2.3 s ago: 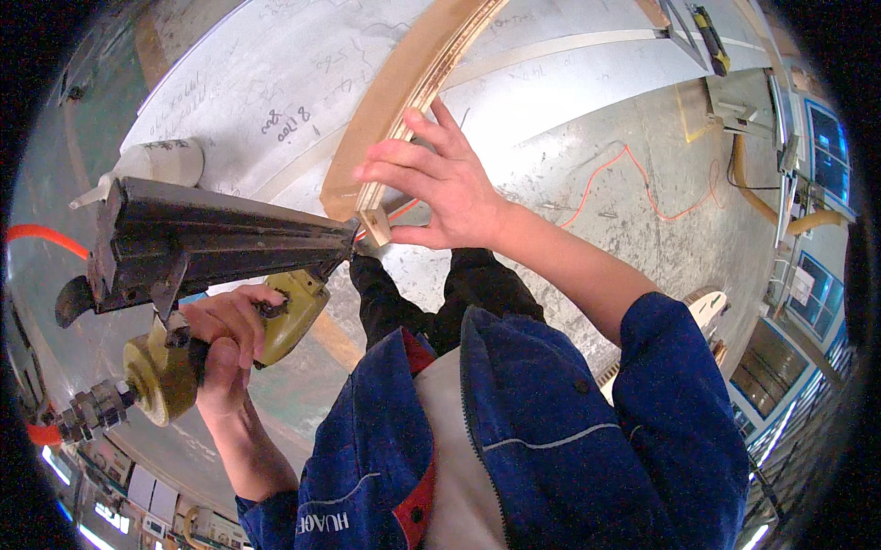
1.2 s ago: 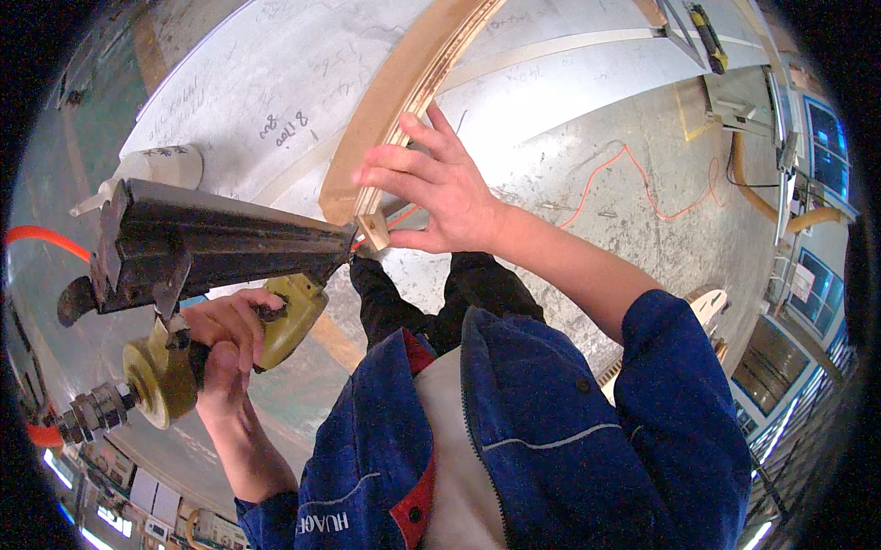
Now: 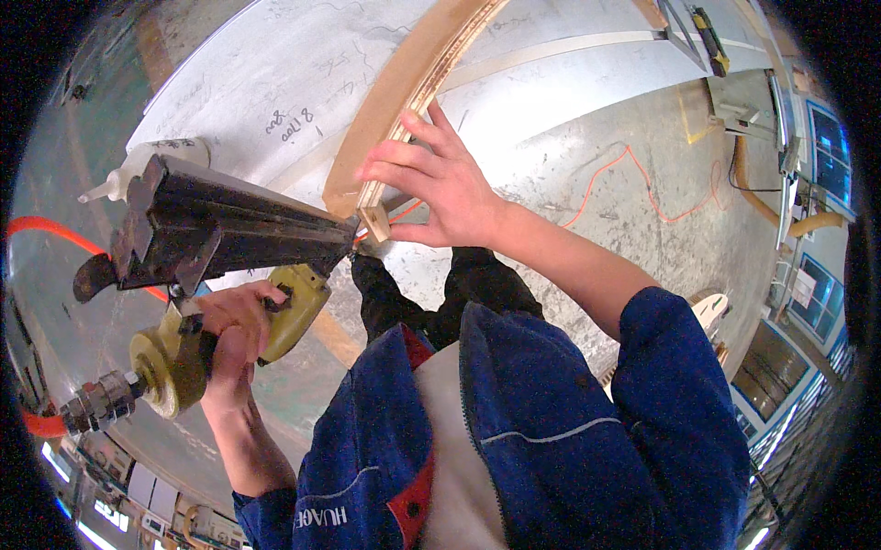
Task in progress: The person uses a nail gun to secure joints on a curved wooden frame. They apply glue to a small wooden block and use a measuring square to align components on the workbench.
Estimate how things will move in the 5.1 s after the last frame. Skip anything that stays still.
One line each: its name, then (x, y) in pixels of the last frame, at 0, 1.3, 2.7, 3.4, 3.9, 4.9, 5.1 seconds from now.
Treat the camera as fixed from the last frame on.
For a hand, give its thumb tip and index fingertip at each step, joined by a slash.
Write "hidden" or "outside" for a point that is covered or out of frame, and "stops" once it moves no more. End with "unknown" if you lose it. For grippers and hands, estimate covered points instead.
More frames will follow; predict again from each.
yellow-green pneumatic nail gun: (241, 279) (291, 237) (281, 252) (278, 251) (285, 256) (274, 265) (274, 265)
left hand: (237, 329)/(232, 350) (295, 277)/(299, 261) (282, 287)/(282, 302) (289, 293)/(277, 298) (296, 299)/(287, 296) (271, 301)/(263, 314) (274, 300)/(266, 317)
right hand: (393, 229)/(361, 180) (407, 203)/(379, 153) (399, 211)/(368, 164) (398, 218)/(371, 168) (399, 219)/(370, 170) (388, 224)/(349, 182) (394, 222)/(357, 179)

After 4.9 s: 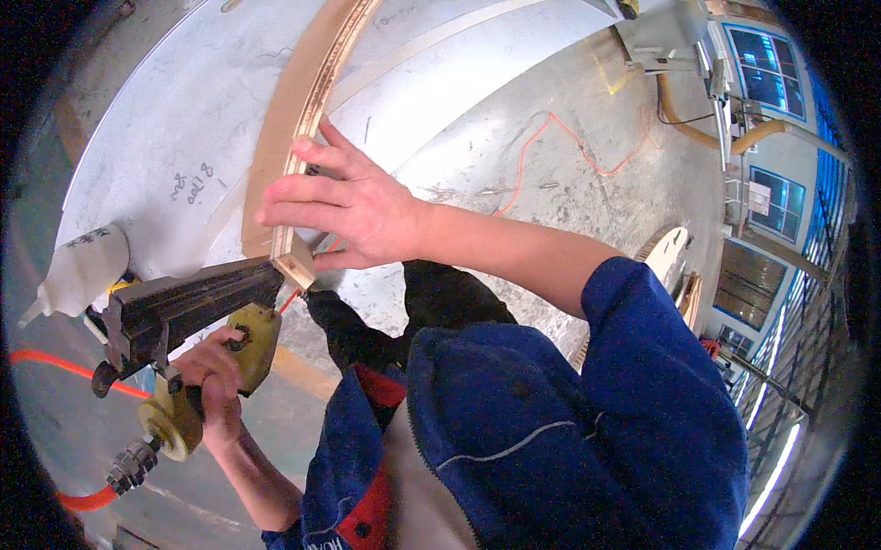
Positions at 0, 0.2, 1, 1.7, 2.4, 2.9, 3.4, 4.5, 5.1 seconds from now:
yellow-green pneumatic nail gun: (213, 337) (214, 338) (211, 335) (209, 345) (209, 349) (207, 350) (205, 351) (202, 354) (200, 364)
left hand: (221, 377)/(219, 390) (224, 375)/(222, 392) (221, 375)/(216, 382) (225, 379)/(221, 388) (218, 383)/(216, 398) (215, 383)/(220, 400) (216, 390)/(218, 405) (218, 386)/(224, 407) (215, 403)/(223, 419)
right hand: (319, 261)/(263, 229) (325, 257)/(271, 224) (329, 259)/(269, 219) stops

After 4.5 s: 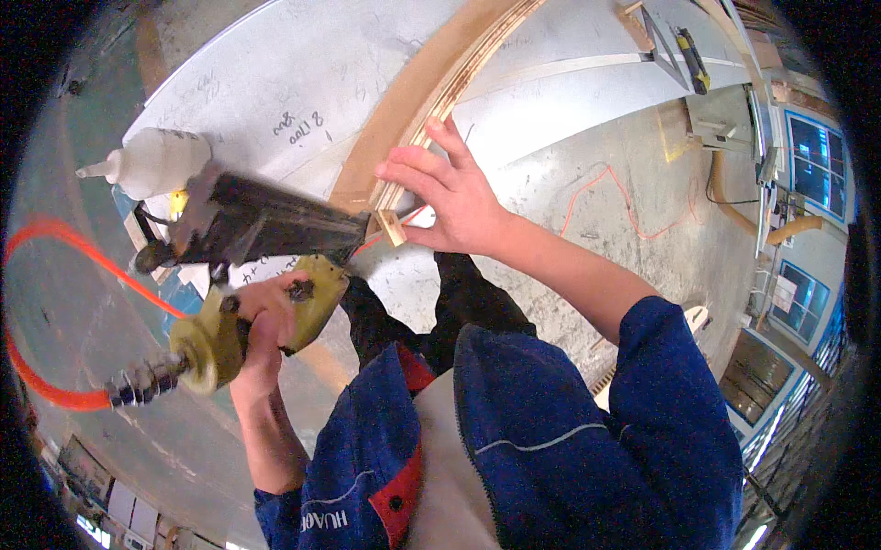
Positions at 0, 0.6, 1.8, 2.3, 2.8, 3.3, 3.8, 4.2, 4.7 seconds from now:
yellow-green pneumatic nail gun: (268, 272) (265, 280) (263, 275) (251, 301) (266, 287) (261, 285) (260, 281) (265, 290) (267, 392)
left hand: (276, 307)/(269, 332) (269, 321)/(265, 343) (269, 317)/(258, 334) (253, 348)/(262, 365) (268, 335)/(272, 350) (266, 331)/(263, 348) (270, 325)/(252, 343) (274, 324)/(271, 348) (253, 421)/(258, 436)

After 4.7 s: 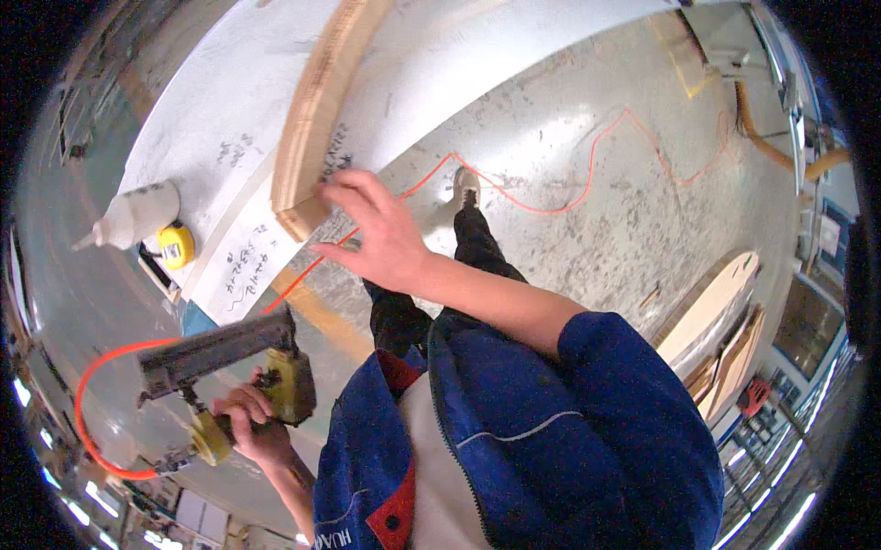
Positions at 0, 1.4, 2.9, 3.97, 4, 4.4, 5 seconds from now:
yellow-green pneumatic nail gun: (248, 381) (314, 370) (346, 353) (352, 354) (352, 355) (343, 358) (285, 411)
left hand: (234, 405)/(243, 418) (325, 392)/(319, 396) (356, 378)/(346, 368) (358, 378)/(350, 378) (357, 378)/(349, 379) (348, 381)/(343, 385) (278, 440)/(292, 442)
right hand: (322, 250)/(326, 188) (313, 245)/(314, 211) (344, 222)/(346, 163) (322, 182)/(305, 163) (322, 182)/(308, 163) (316, 175)/(301, 165) (309, 183)/(289, 159)

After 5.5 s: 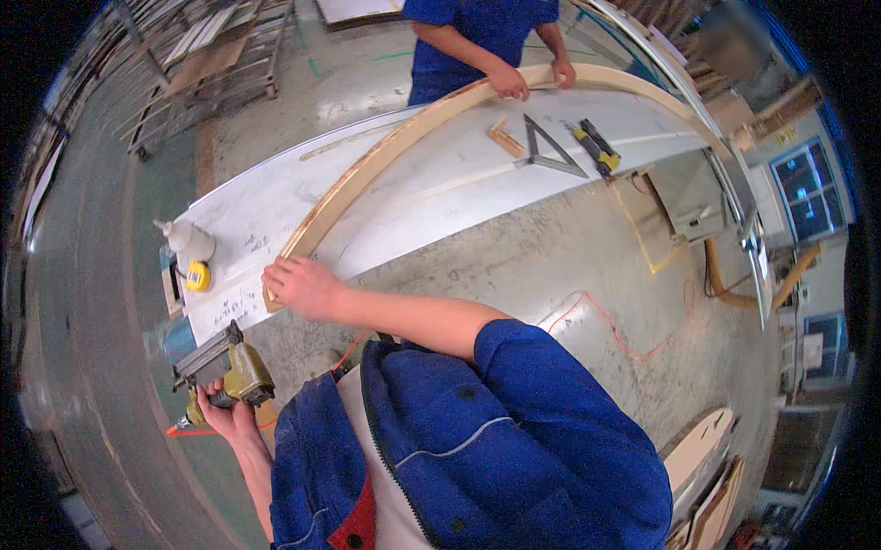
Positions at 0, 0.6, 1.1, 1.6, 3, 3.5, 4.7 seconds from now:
yellow-green pneumatic nail gun: (227, 371) (230, 336) (228, 323) stops
left hand: (198, 386)/(210, 395) (206, 341)/(212, 348) (209, 328)/(221, 329) (221, 334)/(240, 339) (257, 293)/(281, 291) (257, 300)/(276, 289) (274, 279)/(268, 278)
right hand: (282, 293)/(271, 276) (292, 298)/(280, 280) (303, 301)/(285, 281) (294, 308)/(305, 293) (294, 320)/(309, 308) (295, 320)/(309, 309) (289, 322)/(298, 311)

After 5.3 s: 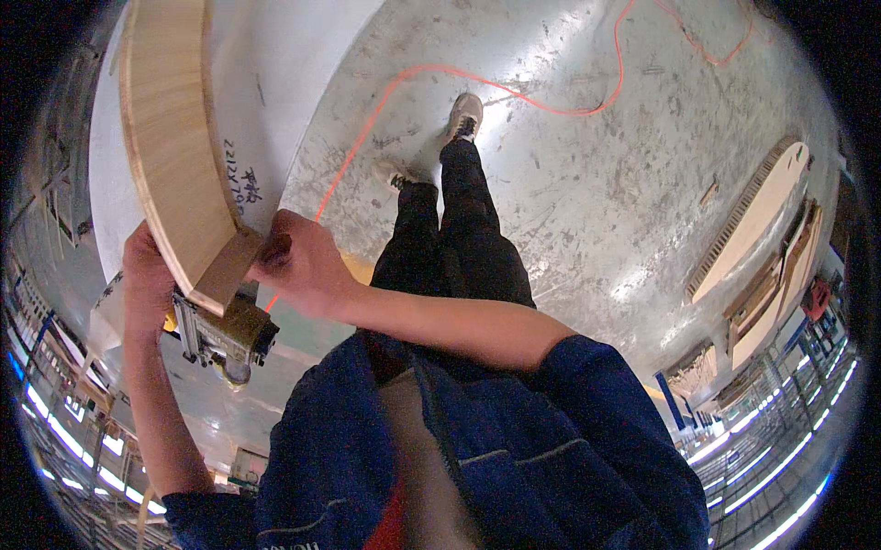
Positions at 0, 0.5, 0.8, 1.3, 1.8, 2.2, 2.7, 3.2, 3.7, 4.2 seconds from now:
yellow-green pneumatic nail gun: (227, 334) (227, 334) (227, 334) (227, 334) (227, 334) (227, 334) (227, 334) (227, 334) (227, 334) (223, 316)
left hand: (191, 241)/(186, 216) (228, 374)/(226, 372) (319, 378)/(317, 375) (384, 335)/(380, 329) (410, 349)/(417, 353) (348, 325)/(337, 314) (233, 333)/(210, 327) (176, 287)/(165, 271) (250, 337)/(215, 334) (270, 322)/(214, 304)
right hand: (251, 268)/(271, 245) (327, 250)/(339, 224) (515, 127)/(520, 105) unknown

